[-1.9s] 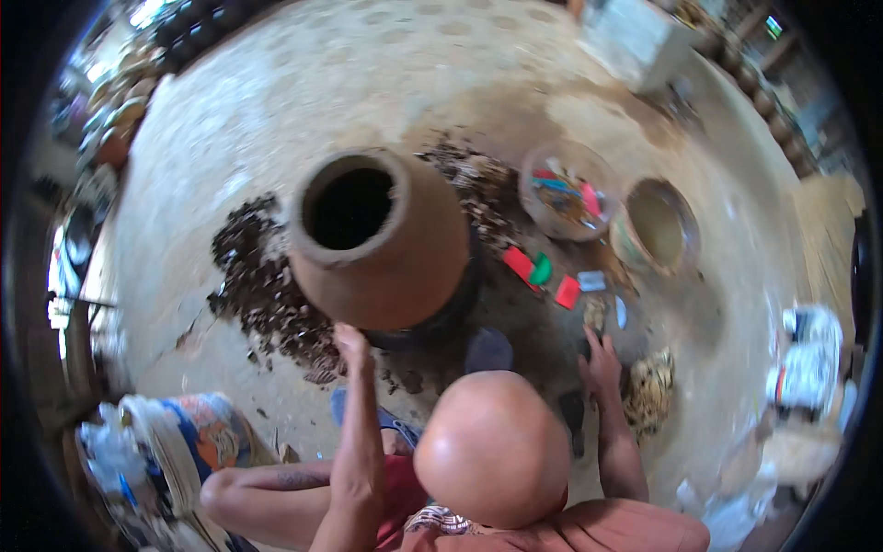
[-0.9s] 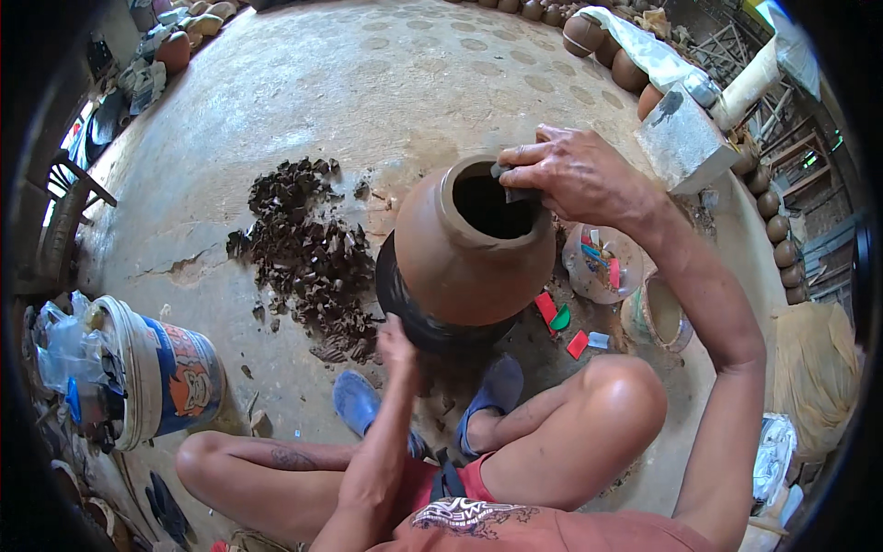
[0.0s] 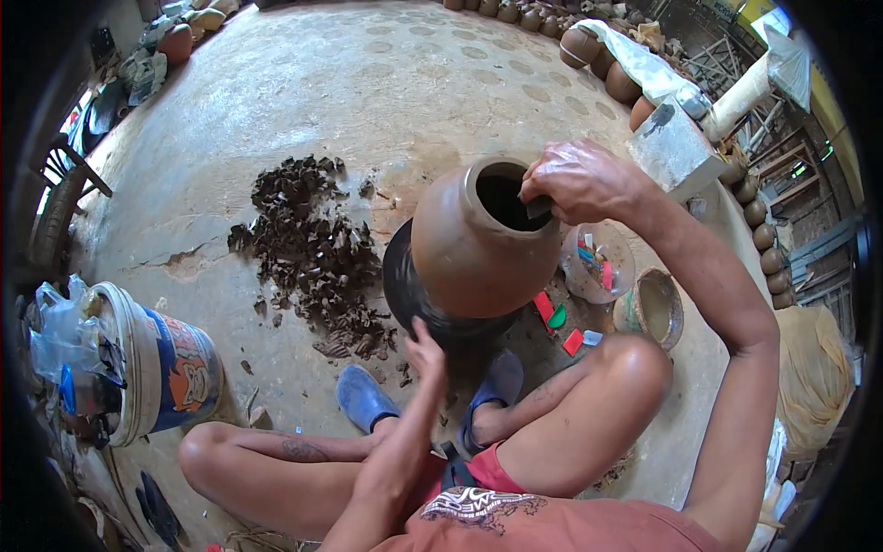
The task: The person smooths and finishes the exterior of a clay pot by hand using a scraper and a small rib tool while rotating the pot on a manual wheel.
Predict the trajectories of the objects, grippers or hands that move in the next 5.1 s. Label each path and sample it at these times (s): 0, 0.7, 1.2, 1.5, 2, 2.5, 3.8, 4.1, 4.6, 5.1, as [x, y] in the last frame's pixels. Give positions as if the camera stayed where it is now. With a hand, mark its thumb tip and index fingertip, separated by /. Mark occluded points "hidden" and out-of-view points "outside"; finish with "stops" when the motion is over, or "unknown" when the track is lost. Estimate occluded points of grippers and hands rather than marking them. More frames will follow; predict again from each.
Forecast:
brown clay pot: [486, 237] [473, 242] [462, 241] [432, 237] [394, 232] [376, 236] [389, 248] [405, 250] [383, 252] [386, 251]
black pottery wheel: [441, 297] [445, 297] [449, 311] [427, 313] [404, 326] [441, 289] [453, 289] [471, 292] [454, 308] [457, 312]
dark gray sponge: [538, 201] [555, 209] [577, 220] [578, 229] [567, 240] [615, 260] [656, 303] [683, 281] [555, 179] [575, 206]
left hand: [419, 319]/[429, 334] [406, 313]/[411, 323] [384, 301]/[382, 310] [387, 315]/[388, 323] [390, 309]/[404, 321] [394, 338]/[381, 349] [356, 323]/[356, 329] [382, 289]/[380, 276] [398, 326]/[397, 328] [395, 324]/[402, 330]
right hand: [565, 201]/[535, 197] [568, 224]/[533, 189] [561, 228]/[569, 192] [558, 238]/[569, 205] [550, 259]/[568, 223] [609, 287]/[626, 253] [661, 285]/[662, 299] [675, 271]/[690, 272] [541, 189]/[546, 157] [551, 213]/[560, 179]

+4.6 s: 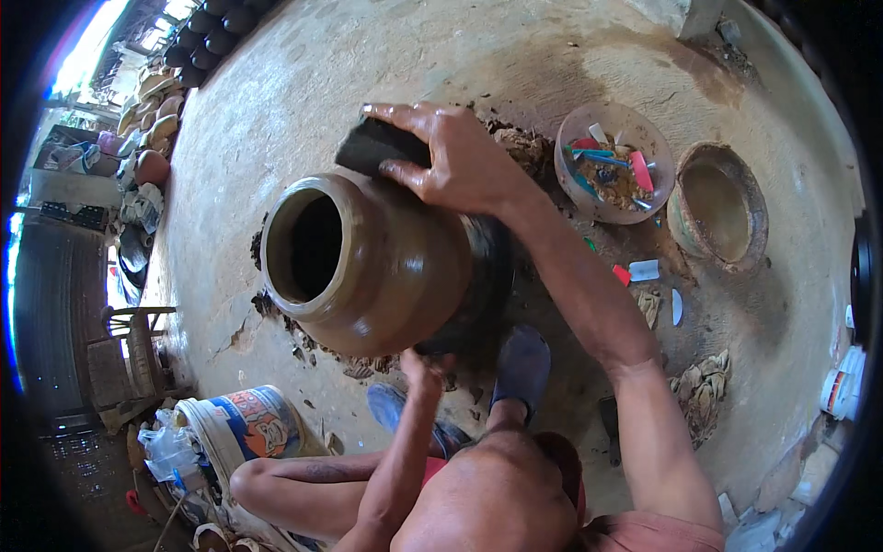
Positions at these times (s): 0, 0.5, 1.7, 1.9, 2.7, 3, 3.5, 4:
brown clay pot: [367, 264] [369, 261] [327, 253] [346, 250] [345, 252] [318, 249] [308, 257] [322, 251]
black pottery wheel: [469, 283] [476, 286] [429, 306] [447, 294] [449, 287] [425, 281] [414, 279] [425, 271]
dark gray sponge: [379, 149] [448, 169] [473, 227] [495, 232] [516, 243] [490, 243] [475, 247] [508, 268]
left hand: [407, 330]/[417, 327] [403, 331]/[423, 326] [366, 317]/[379, 310] [422, 340]/[446, 347] [391, 327]/[406, 323] [362, 311]/[386, 305] [369, 320]/[387, 315] [355, 315]/[371, 317]
right hand: [395, 161]/[387, 107] [432, 182]/[413, 127] [461, 254]/[471, 201] [475, 260]/[490, 213] [470, 266]/[489, 226] [462, 261]/[481, 224] [459, 262]/[478, 232] [482, 283]/[508, 249]

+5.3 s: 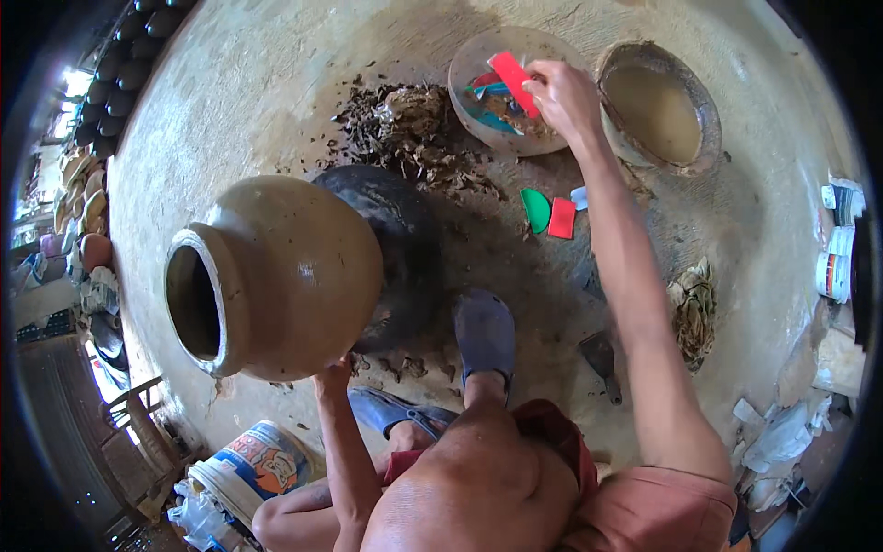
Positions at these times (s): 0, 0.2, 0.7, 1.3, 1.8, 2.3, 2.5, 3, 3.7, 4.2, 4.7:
brown clay pot: [275, 277] [285, 280] [293, 274] [288, 276] [272, 280] [268, 273] [259, 270] [255, 275] [255, 276] [304, 260] [315, 259]
black pottery wheel: [386, 257] [394, 253] [405, 251] [401, 251] [389, 266] [385, 269] [377, 269] [371, 269] [369, 270] [404, 238] [405, 230]
long red plastic scraper: [515, 83] [520, 110] [521, 94] [519, 62] [394, 177] [399, 214] [401, 221] [394, 231] [395, 240] [408, 238] [404, 250]
left hand: [323, 342]/[319, 330] [318, 342]/[331, 335] [321, 338]/[332, 329] [331, 329]/[328, 316] [302, 318]/[308, 307] [340, 331]/[355, 323] [342, 323]/[362, 317] [324, 322]/[348, 311] [361, 334]/[384, 327] [389, 324]/[411, 323] [382, 323]/[410, 318]
right hand: [523, 98]/[523, 91] [522, 96]/[522, 93] [534, 93]/[538, 88] [525, 73]/[530, 59] [393, 182]/[393, 161] [400, 232]/[385, 206] [403, 233]/[389, 208] [397, 245]/[384, 221] [404, 255]/[398, 234] [412, 245]/[405, 234] [421, 250]/[410, 238]

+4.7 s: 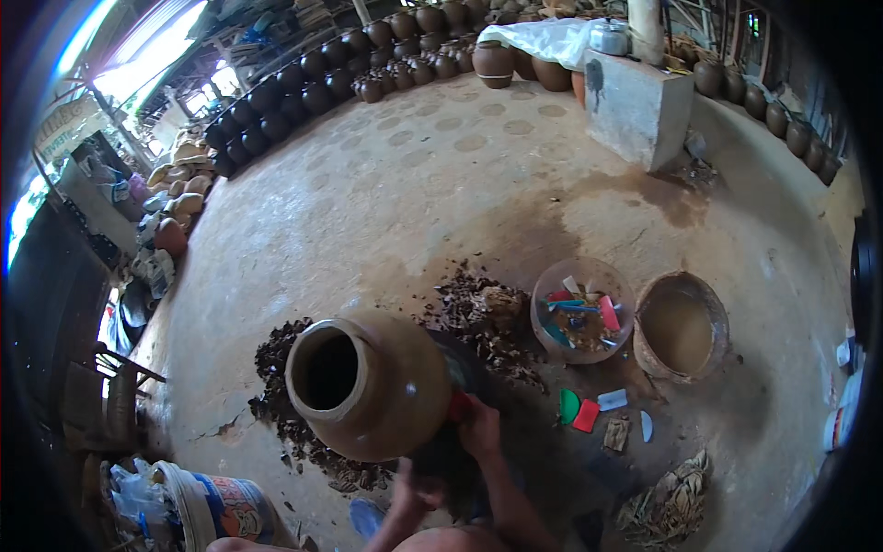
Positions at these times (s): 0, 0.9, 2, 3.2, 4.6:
brown clay pot: [370, 385] [344, 375] [329, 376] [335, 376] [339, 375]
black pottery wheel: [453, 393] [433, 409] [422, 411] [429, 412] [431, 414]
long red plastic scraper: [458, 406] [448, 406] [439, 400] [446, 401] [447, 405]
left hand: [404, 458]/[428, 464] [373, 444]/[397, 448] [400, 460]/[418, 466] [361, 450]/[377, 447] [395, 462]/[415, 465]
right hand: [466, 412]/[461, 400] [453, 420]/[449, 400] [448, 419]/[446, 404] [442, 421]/[442, 403] [457, 427]/[459, 407]

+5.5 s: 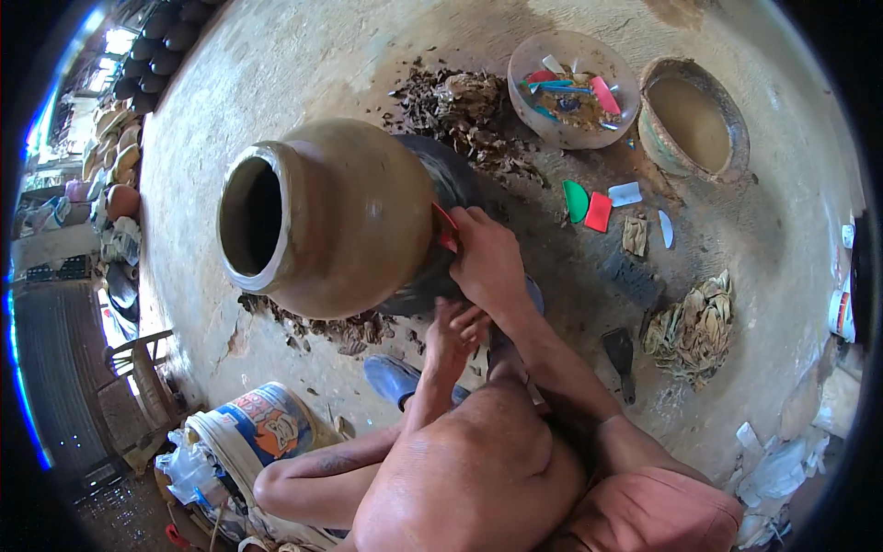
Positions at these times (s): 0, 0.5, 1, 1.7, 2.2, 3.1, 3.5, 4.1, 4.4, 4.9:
brown clay pot: [327, 219] [342, 214] [354, 204] [351, 206] [381, 194] [346, 206] [352, 206] [354, 202] [344, 205] [365, 202]
black pottery wheel: [435, 228] [447, 222] [449, 236] [429, 251] [450, 248] [439, 242] [445, 247] [446, 246] [438, 247] [447, 248]
long red plastic scraper: [446, 228] [454, 223] [458, 210] [428, 223] [454, 216] [424, 155] [431, 174] [439, 192] [425, 198] [438, 199]
left hand: [408, 298]/[436, 298] [400, 292]/[426, 284] [377, 288]/[409, 287] [378, 287]/[400, 283] [410, 291]/[432, 292] [390, 289]/[406, 289] [377, 290]/[390, 288] [401, 287]/[432, 287] [390, 294]/[415, 295] [424, 290]/[447, 292]
right hand: [457, 254]/[453, 224] [461, 249]/[459, 221] [459, 243]/[455, 211] [450, 245]/[443, 219] [461, 241]/[452, 213] [447, 165]/[429, 147] [447, 187]/[426, 161] [464, 202]/[443, 181] [452, 214]/[426, 189] [467, 216]/[441, 187]

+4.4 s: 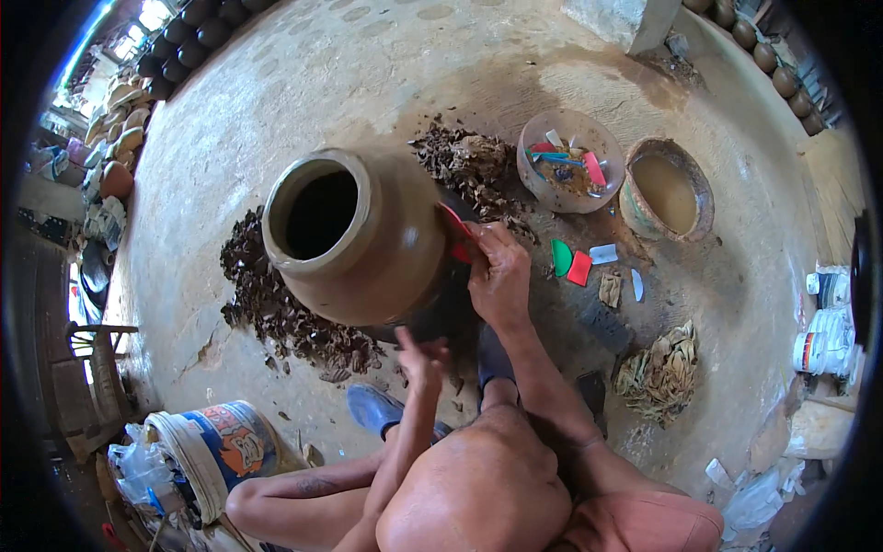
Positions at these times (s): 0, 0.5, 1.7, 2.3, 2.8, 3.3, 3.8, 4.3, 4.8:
brown clay pot: [355, 236] [375, 237] [353, 234] [382, 228] [389, 226] [390, 225] [378, 228] [368, 229] [362, 229]
black pottery wheel: [435, 290] [443, 292] [416, 300] [438, 303] [444, 303] [446, 302] [436, 306] [426, 309] [422, 310]
long red plastic scraper: [457, 232] [468, 235] [439, 227] [458, 229] [462, 227] [462, 223] [445, 227] [428, 218] [418, 228]
left hand: [385, 327]/[405, 333] [418, 327]/[436, 334] [357, 314]/[370, 311] [415, 325]/[444, 335] [419, 326]/[443, 338] [407, 322]/[433, 333] [386, 313]/[395, 318] [347, 304]/[362, 301] [354, 307]/[369, 301]
right hand: [476, 249]/[460, 224] [488, 253]/[473, 225] [487, 250]/[460, 207] [488, 246]/[462, 210] [491, 240]/[465, 208] [483, 243]/[457, 206] [492, 250]/[443, 208] [475, 245]/[423, 204] [466, 248]/[414, 213]

